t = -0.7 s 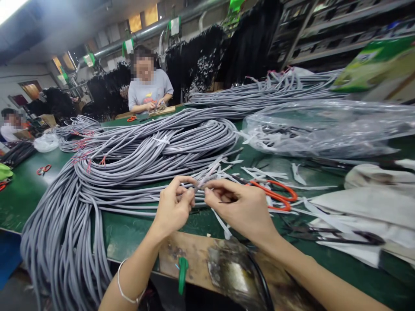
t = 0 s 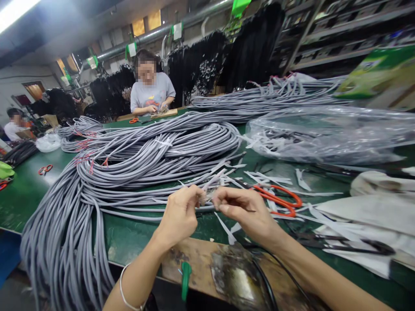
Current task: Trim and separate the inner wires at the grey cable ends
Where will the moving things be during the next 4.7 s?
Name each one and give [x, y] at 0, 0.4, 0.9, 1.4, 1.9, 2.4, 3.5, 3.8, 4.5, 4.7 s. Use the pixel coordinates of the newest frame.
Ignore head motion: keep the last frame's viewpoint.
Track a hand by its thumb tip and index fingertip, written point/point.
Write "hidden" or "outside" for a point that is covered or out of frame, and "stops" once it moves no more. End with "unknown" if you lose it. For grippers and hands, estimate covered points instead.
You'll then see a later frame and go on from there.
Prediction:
grey cable with stripped end: [204, 200] [199, 191] [207, 200] [205, 197] [210, 201] [209, 190] [200, 200] [208, 198] [212, 184] [213, 185]
small thin metal tool: hidden hidden [242, 209] [234, 186] [256, 196] [275, 183] hidden hidden [242, 176] [224, 191]
left hand: [195, 196]/[200, 207] [196, 195]/[188, 208] [214, 210]/[204, 191] [204, 194]/[208, 211] [206, 197]/[209, 212] [150, 183]/[164, 186] [183, 208]/[176, 225] [196, 223]/[184, 202] [220, 183]/[220, 183] [219, 185]/[224, 182]
right hand: [218, 206]/[218, 211] [199, 200]/[200, 176] [226, 189]/[214, 197] [221, 183]/[217, 188] [222, 186]/[220, 200] [236, 174]/[223, 190] [238, 185]/[226, 196] [254, 181]/[233, 185] [243, 181]/[230, 192] [228, 196]/[219, 211]

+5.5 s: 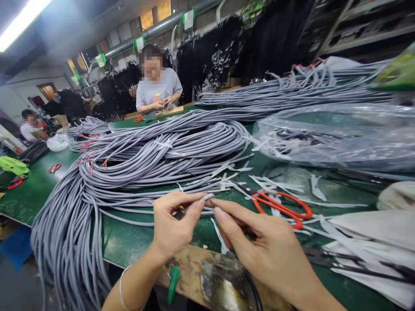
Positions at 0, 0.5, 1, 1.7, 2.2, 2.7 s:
left hand: [204, 200]/[210, 195] [200, 200]/[208, 196] [201, 200]/[210, 200] [199, 202]/[209, 202] stops
right hand: [218, 208]/[196, 207] [214, 210]/[194, 205] [229, 200]/[215, 195] [230, 203]/[218, 203] [230, 204]/[221, 202] [225, 201]/[219, 205]

